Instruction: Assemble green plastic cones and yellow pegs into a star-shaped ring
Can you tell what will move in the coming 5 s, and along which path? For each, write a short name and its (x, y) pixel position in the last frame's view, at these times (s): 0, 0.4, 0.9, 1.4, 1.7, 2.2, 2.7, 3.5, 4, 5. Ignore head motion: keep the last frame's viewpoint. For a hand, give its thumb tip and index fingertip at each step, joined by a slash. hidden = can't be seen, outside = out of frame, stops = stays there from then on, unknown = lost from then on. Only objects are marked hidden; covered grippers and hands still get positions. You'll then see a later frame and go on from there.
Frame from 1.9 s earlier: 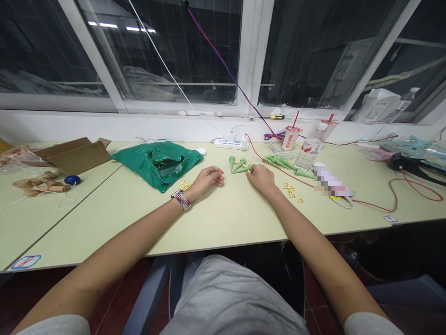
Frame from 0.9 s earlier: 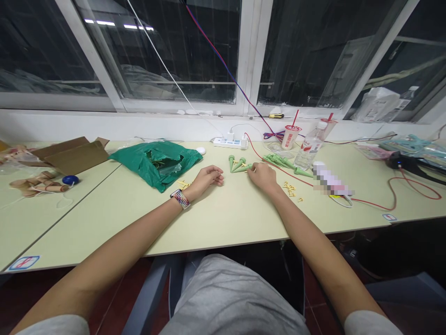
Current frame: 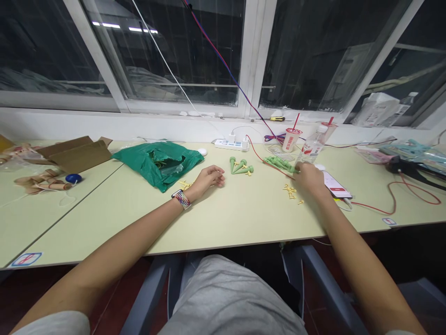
green plastic cone: (297, 170) (219, 162) (176, 159) (199, 161) (217, 171) (228, 178) (229, 178) (230, 169) (221, 173) (219, 176)
small yellow peg: hidden hidden hidden hidden (233, 180) (231, 173) (229, 173) (233, 167) (224, 170) (223, 172)
left hand: (224, 173)/(223, 173) (219, 160)/(218, 162) (168, 146)/(176, 150) (197, 150)/(200, 154) (216, 160)/(216, 165) (224, 173)/(225, 169) (227, 176)/(224, 174) (230, 173)/(227, 166) (222, 169)/(218, 168) (226, 173)/(219, 168)
right hand: (295, 173)/(294, 170) (219, 166)/(221, 166) (199, 182)/(192, 180) (222, 184)/(219, 187) (232, 176)/(231, 175) (231, 172)/(233, 171) (231, 174)/(231, 172) (232, 168)/(232, 166) (287, 178)/(284, 179) (236, 171)/(233, 171)

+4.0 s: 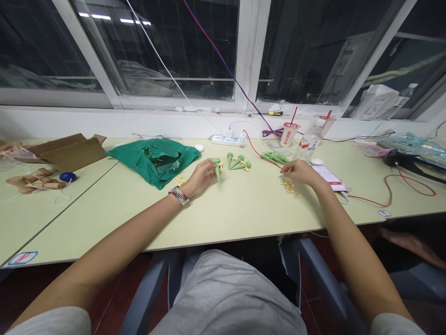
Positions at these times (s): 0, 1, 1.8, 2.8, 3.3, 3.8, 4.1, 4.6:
left hand: (218, 165)/(215, 164) (223, 169)/(216, 164) (225, 171)/(219, 165) (225, 171)/(220, 167) (226, 171)/(221, 167) stops
right hand: (284, 173)/(281, 174) (233, 167)/(230, 167) (225, 170)/(226, 169) (226, 163)/(230, 175) (223, 169)/(228, 171) (225, 167)/(232, 177) (225, 170)/(229, 172) (225, 168)/(230, 178)

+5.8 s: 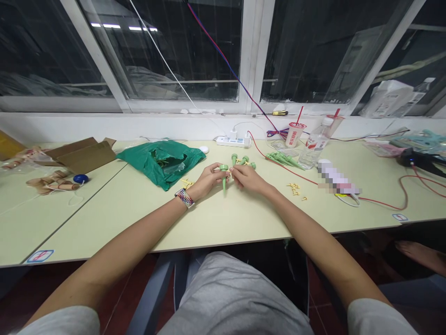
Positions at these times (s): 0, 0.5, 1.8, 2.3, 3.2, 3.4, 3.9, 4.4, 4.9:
green plastic cone: (224, 177) (224, 177) (225, 182) (241, 182) (246, 173) stops
small yellow peg: hidden hidden (230, 179) (246, 185) (249, 178) stops
left hand: (231, 174)/(226, 170) (232, 174)/(228, 170) (234, 181)/(232, 181) (227, 175)/(229, 177) stops
right hand: (230, 169)/(236, 179) (230, 169)/(235, 176) (234, 177)/(228, 171) (252, 185)/(251, 182) (255, 177)/(255, 175) (255, 177)/(255, 175) (255, 176)/(255, 175) (289, 159)/(288, 153) (292, 164)/(291, 158)

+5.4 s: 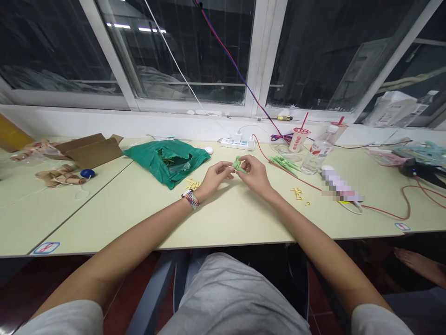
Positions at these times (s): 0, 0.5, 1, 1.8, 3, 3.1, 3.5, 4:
green plastic cone: (238, 165) (194, 152) (201, 158) (222, 168) (225, 170) (225, 170) (224, 171) (224, 173)
left hand: (235, 168)/(235, 167) (192, 138)/(190, 144) (200, 146)/(198, 151) (220, 161)/(222, 157) (226, 165)/(223, 164) (226, 165)/(223, 165) stops
right hand: (238, 171)/(237, 163) (209, 193)/(202, 188) (219, 191)/(215, 193) (229, 169)/(228, 167) (233, 166)/(230, 165) (231, 166)/(230, 165) (231, 168)/(229, 167) (231, 171)/(228, 170)

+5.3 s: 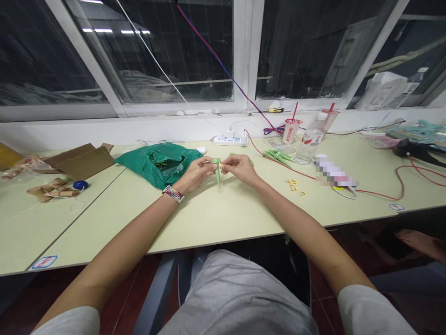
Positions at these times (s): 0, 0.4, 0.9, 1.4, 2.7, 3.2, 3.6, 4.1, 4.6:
left hand: (219, 166)/(214, 164) (220, 162)/(217, 159) (223, 167)/(219, 160) (223, 167)/(218, 163) (227, 171)/(222, 166) stops
right hand: (217, 168)/(222, 165) (243, 167)/(243, 167) (292, 182)/(287, 181) (237, 164)/(235, 164) (229, 166)/(232, 175) stops

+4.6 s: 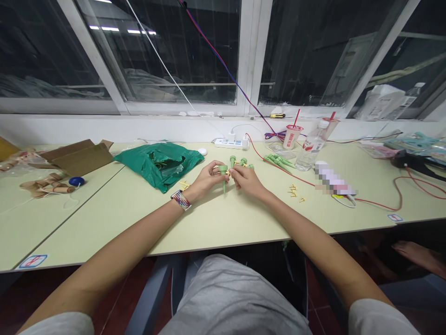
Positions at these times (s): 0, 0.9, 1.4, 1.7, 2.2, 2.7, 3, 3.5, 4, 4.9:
green plastic cone: (224, 177) (224, 177) (225, 177) (224, 177) (226, 176) (225, 178) (225, 178) (232, 174) (235, 190) (239, 181)
small yellow peg: (228, 173) hidden hidden hidden (229, 172) (229, 176) (230, 178) (230, 181) (232, 195) (236, 187)
left hand: (230, 176)/(225, 167) (230, 176)/(226, 169) (231, 176)/(226, 168) (232, 175)/(226, 168) (232, 175)/(225, 167) (232, 177)/(226, 170) (232, 177)/(226, 170) (230, 180)/(230, 183) (233, 190)/(240, 185) (224, 179)/(228, 176)
right hand: (231, 170)/(236, 180) (230, 172)/(233, 180) (230, 172)/(232, 181) (230, 172)/(234, 180) (231, 169)/(236, 178) (229, 172)/(235, 180) (229, 173)/(235, 181) (240, 170)/(236, 167) (241, 195)/(239, 190) (242, 189)/(244, 185)

